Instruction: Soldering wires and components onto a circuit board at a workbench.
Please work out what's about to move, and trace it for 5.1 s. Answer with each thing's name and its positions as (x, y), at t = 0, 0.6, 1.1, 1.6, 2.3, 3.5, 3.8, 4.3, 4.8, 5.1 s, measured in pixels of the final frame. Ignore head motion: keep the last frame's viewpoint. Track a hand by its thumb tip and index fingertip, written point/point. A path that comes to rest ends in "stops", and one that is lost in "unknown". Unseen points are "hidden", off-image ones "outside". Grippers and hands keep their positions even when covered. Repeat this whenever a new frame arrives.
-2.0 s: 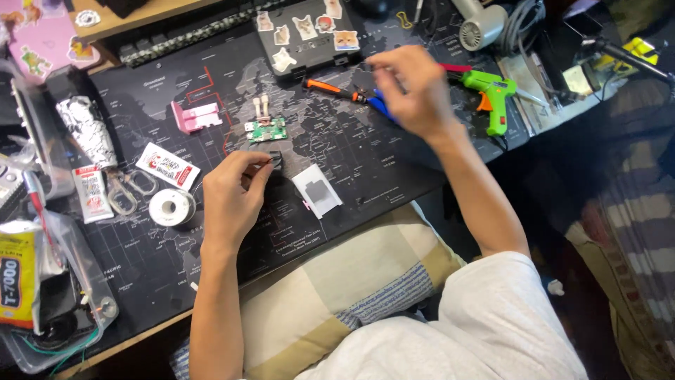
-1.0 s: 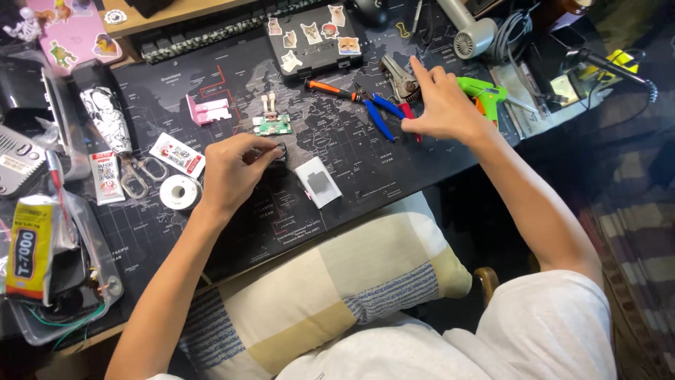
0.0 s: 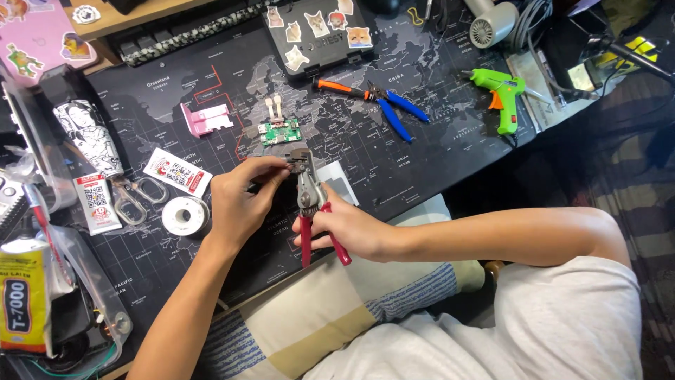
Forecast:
red-handled wire stripper: (309, 198) (306, 190) (307, 190) (309, 194) (306, 194) (341, 184) (382, 125) (379, 135) stops
dark gray battery pack: hidden hidden hidden hidden hidden (289, 161) (288, 161) (284, 165) (275, 169) (274, 169)
right hand: (312, 227)/(298, 204) (312, 229)/(293, 209) (312, 230)/(290, 207) (315, 230)/(294, 211) (307, 218)/(295, 218) (332, 195)/(325, 187) (379, 160)/(377, 119) (333, 158)/(323, 139) (299, 159)/(300, 162) (297, 158)/(304, 165)

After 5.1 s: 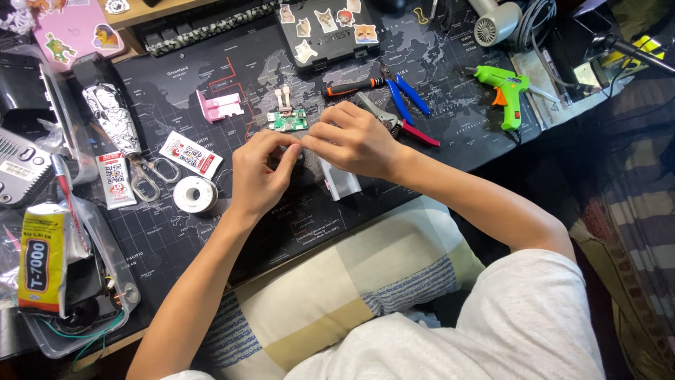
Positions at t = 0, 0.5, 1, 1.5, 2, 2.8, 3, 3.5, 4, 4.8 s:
patchwork pillow: (337, 287) (337, 287) (337, 287) (404, 276) (394, 299) (399, 340) (390, 357) (385, 360) (398, 335) (425, 264)
left hand: (297, 142)/(299, 144) (297, 146)/(295, 148) (292, 144)/(292, 144) (381, 291)/(390, 257) (398, 372)/(378, 359) outside/(377, 378) outside outside/(377, 374) (406, 378)/(386, 363) (443, 287)/(428, 281)
right hand: (306, 136)/(313, 143) (303, 140)/(310, 141) (369, 109)/(369, 124) (478, 233)/(484, 223) (490, 208)/(494, 215) (392, 252)/(407, 247) (387, 257)/(404, 253) (385, 257)/(403, 252) (391, 249)/(399, 225) (588, 174)/(599, 156)

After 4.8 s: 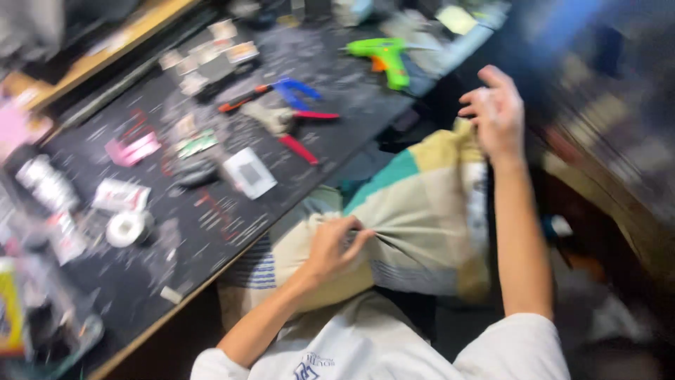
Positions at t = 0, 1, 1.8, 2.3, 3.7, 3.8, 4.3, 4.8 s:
black soldering iron: hidden hidden (206, 128) (165, 127) (169, 134) stops
patchwork pillow: (374, 227) (302, 271) stops
white spool of solder wire: (129, 228) hidden hidden (141, 184) stops
left hand: (373, 235)/(363, 236) (157, 196)/(152, 199) (182, 176)/(183, 171) (178, 167)/(180, 165) (180, 165)/(180, 164) stops
right hand: (477, 92)/(483, 73) outside (251, 139)/(255, 132) (254, 138)/(259, 140) (254, 139)/(259, 141) (253, 139)/(258, 141) stops

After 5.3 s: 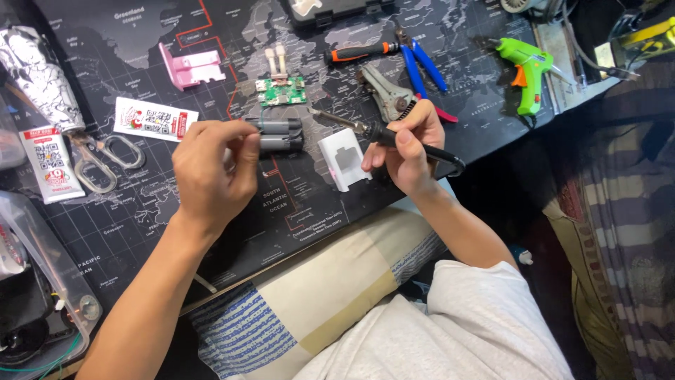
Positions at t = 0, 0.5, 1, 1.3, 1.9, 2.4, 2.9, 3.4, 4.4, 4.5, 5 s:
black soldering iron: (390, 137) (435, 104) (463, 44) (452, 16) (625, 14) (587, 25) hidden hidden (530, 22) stops
dark gray battery pack: (276, 135) (276, 135) (283, 131) (285, 131) (288, 134) (290, 137) (297, 126) (292, 119) (294, 123) (294, 124) (287, 126)
white spool of solder wire: (227, 160) (210, 166) (194, 171) stops
left hand: (254, 132)/(257, 130) (262, 159)/(254, 154) (290, 125)/(277, 118) (296, 119)/(286, 109) (284, 122)/(299, 105) (287, 115)/(292, 102) (293, 106)/(294, 95) (292, 103)/(290, 88) stops
right hand: (402, 132)/(398, 130) (433, 103)/(434, 95) (462, 56)/(449, 40) (444, 31)/(428, 17) (640, 23)/(611, 6) (610, 55)/(588, 25) (591, 49)/(560, 53) (570, 73)/(532, 77) (564, 60)/(524, 75) stops

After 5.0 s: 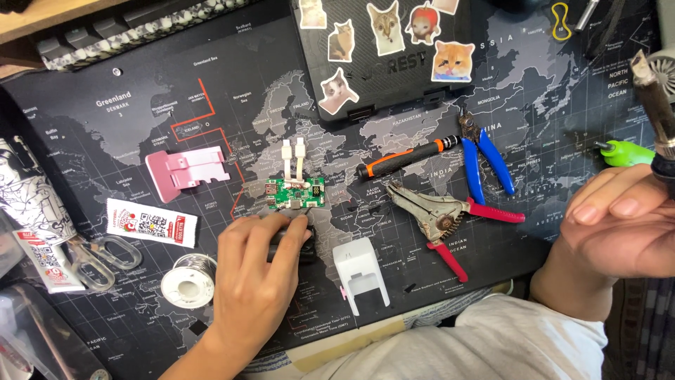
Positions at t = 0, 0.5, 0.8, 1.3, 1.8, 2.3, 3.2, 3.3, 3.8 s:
black soldering iron: (664, 150) (665, 161) (556, 174) (405, 185) (386, 194) (385, 192) (389, 192) stops
dark gray battery pack: (295, 241) (289, 237) (294, 237) (294, 237) (293, 231) (290, 226) stops
green circuit board: (295, 193) (297, 193) (301, 189) (300, 192) (306, 202) (305, 202) (305, 203) (306, 203) (302, 187)
left hand: (302, 228)/(301, 218) (300, 225)/(301, 219) (303, 225)/(304, 211) (297, 231)/(311, 212) (287, 234)/(311, 209) (280, 236)/(312, 204) stops
right hand: outside/(618, 215) outside/(612, 210) (535, 251)/(538, 211) (397, 246)/(391, 187) (383, 249)/(370, 193) (384, 249)/(371, 185) (385, 253)/(373, 189) stops

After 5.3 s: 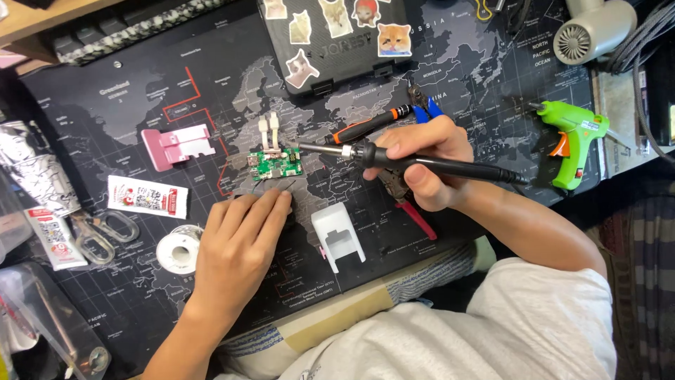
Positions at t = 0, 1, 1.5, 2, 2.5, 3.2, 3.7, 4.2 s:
black soldering iron: (401, 161) (399, 161) (402, 157) (403, 158) (405, 154) (418, 143) stops
dark gray battery pack: (264, 194) (256, 201) (258, 204) (271, 209) (254, 209) (264, 214) (257, 212) (254, 215)
white spool of solder wire: (179, 251) (179, 251) (179, 251) (179, 251) (178, 217) (159, 252) hidden hidden
left hand: (285, 202)/(286, 199) (275, 210)/(283, 206) (296, 222)/(301, 219) (270, 200)/(274, 194) (200, 182)/(205, 186) (267, 234)/(258, 199) (215, 206)/(211, 194) (251, 231)/(230, 195)
right hand: (409, 168)/(392, 154) (414, 168)/(399, 155) (417, 162)/(403, 150) (416, 164)/(402, 152) (420, 161)/(408, 146) (434, 151)/(429, 128) (433, 148)/(424, 123) (430, 144)/(423, 120)

